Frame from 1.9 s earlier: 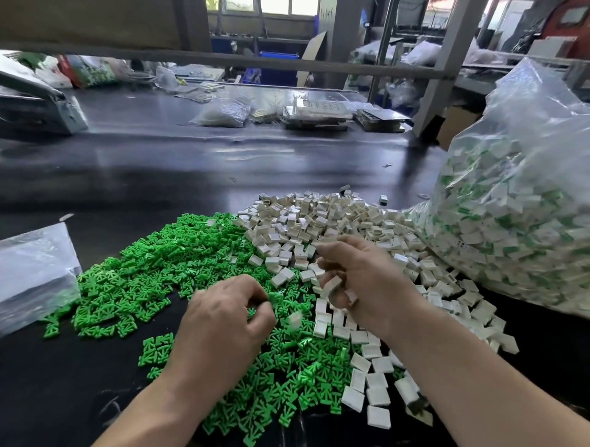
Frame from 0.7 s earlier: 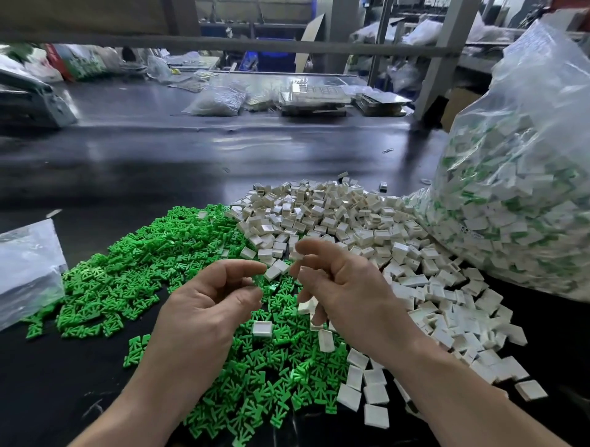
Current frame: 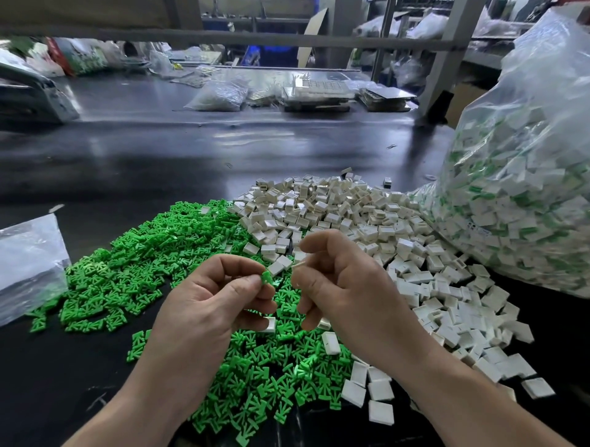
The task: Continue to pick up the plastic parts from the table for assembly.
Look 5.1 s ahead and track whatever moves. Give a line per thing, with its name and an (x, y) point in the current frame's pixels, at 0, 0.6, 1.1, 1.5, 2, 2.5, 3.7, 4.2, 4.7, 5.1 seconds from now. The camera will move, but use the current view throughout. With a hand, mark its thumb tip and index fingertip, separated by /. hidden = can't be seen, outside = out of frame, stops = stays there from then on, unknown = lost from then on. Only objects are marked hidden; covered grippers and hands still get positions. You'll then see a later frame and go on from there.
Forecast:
white plastic housing: (300, 260) (288, 277) (288, 277) (281, 284) (283, 284) (283, 294) hidden (315, 278) (321, 286) (326, 293)
green plastic clip: (265, 277) (263, 276) (260, 275) (268, 276) (276, 287) (275, 295) hidden (304, 278) (312, 288) (318, 297)
white plastic housing: (268, 325) (268, 325) (268, 325) (268, 325) (268, 325) (268, 325) (268, 325) (268, 325) (271, 321) (283, 308)
left hand: (264, 280)/(265, 277) (258, 282)/(264, 275) (258, 285)/(266, 272) (265, 285)/(268, 272) (267, 286)/(279, 279) (278, 283)/(301, 281) unknown
right hand: (295, 270)/(295, 256) (282, 285)/(282, 287) (284, 285)/(279, 290) (278, 289)/(280, 302) (283, 283)/(284, 303) (286, 296)/(274, 312) (277, 279)/(279, 319) (305, 278)/(304, 284) (274, 306)/(283, 305) (280, 286)/(278, 300)

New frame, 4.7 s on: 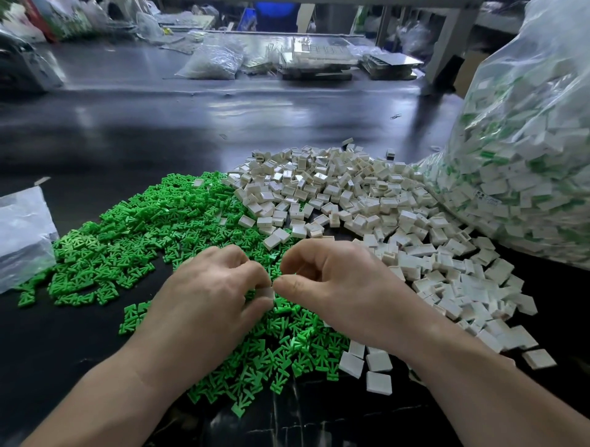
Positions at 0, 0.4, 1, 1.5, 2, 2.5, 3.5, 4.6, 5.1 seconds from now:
white plastic housing: (319, 256) (324, 263) (332, 273) hidden hidden hidden hidden hidden hidden
green plastic clip: (308, 258) (315, 267) (325, 280) hidden hidden hidden hidden hidden hidden
white plastic housing: (266, 294) (278, 279) (301, 251) (294, 254) (287, 258) (284, 252) (276, 257) (276, 250) (272, 253)
left hand: (283, 295)/(274, 286) (285, 275)/(287, 257) (257, 266)/(252, 255) (264, 275)/(262, 271) (249, 259)/(261, 244) (257, 259)/(267, 229) (248, 250)/(253, 254) (269, 255)/(291, 232) (260, 247)/(288, 234)
right hand: (270, 278)/(279, 277) (276, 257)/(273, 271) (293, 246)/(302, 256) (294, 243)/(286, 240) (276, 268)/(274, 260) (278, 256)/(276, 265) (274, 257)/(276, 278) (283, 243)/(276, 267) (276, 245)/(278, 275)

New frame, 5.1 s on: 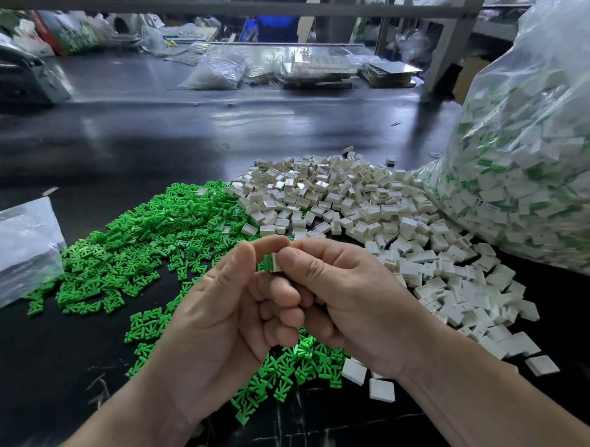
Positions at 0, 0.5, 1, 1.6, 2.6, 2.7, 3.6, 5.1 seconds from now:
white plastic housing: hidden hidden hidden (309, 267) (305, 252) (303, 253) (278, 262) hidden
left hand: (264, 257)/(290, 244) (270, 267)/(287, 254) (274, 279)/(263, 262) (290, 303)/(282, 289) (269, 272)/(277, 264) (262, 267)/(272, 256) (267, 267)/(274, 253) (273, 259)/(291, 262)
right hand: (279, 254)/(281, 284) (277, 257)/(271, 286) (332, 225)/(334, 227) (302, 280)/(310, 267) (304, 247)/(292, 250) (301, 247)/(293, 253) (282, 265)/(286, 272) (281, 260)/(279, 283)

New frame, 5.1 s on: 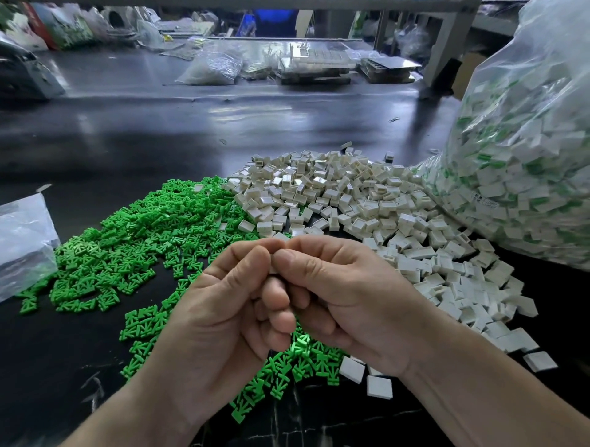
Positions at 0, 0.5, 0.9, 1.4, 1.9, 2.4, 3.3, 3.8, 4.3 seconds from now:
white plastic housing: hidden hidden (299, 274) (302, 272) (292, 284) (289, 262) (307, 244) (287, 260) (275, 260)
left hand: (268, 255)/(287, 258) (266, 248)/(282, 255) (241, 243)/(258, 239) (286, 299)/(265, 262) (290, 304)/(283, 280) (290, 270)/(288, 240) (244, 283)/(250, 268) (266, 269)/(265, 255) (263, 259)/(262, 250)
right hand: (277, 256)/(275, 279) (271, 256)/(271, 288) (338, 228)/(338, 233) (303, 260)/(299, 249) (291, 271)/(290, 276) (289, 260)/(286, 278) (299, 253)/(299, 246) (279, 269)/(267, 262) (283, 267)/(284, 273)

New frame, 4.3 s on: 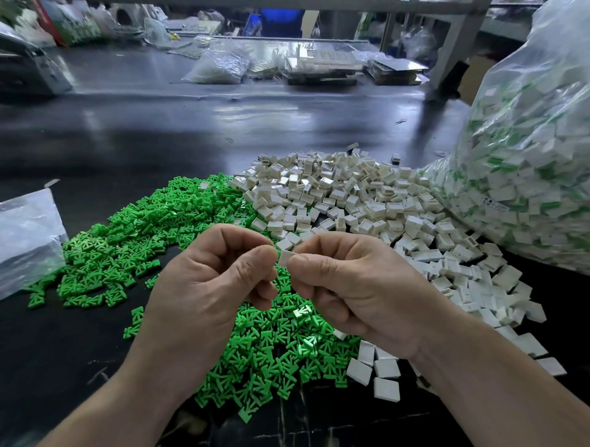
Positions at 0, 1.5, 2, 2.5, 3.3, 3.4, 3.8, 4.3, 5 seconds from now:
white plastic housing: hidden hidden hidden hidden (323, 290) (321, 290) (316, 279) (318, 261) (301, 253)
left hand: (275, 258)/(272, 249) (291, 271)/(300, 252) (278, 260)/(299, 251) (283, 271)/(280, 254) (303, 319)/(284, 280) (300, 310)/(287, 283) (291, 314)/(288, 303) (283, 285)/(275, 288) (273, 265)/(284, 256)
right hand: (294, 266)/(294, 272) (288, 264)/(275, 273) (286, 261)/(269, 278) (292, 261)/(303, 281) (312, 298)/(316, 279) (312, 289)/(315, 279) (301, 281)/(312, 271) (310, 248)/(300, 253) (307, 261)/(289, 250)

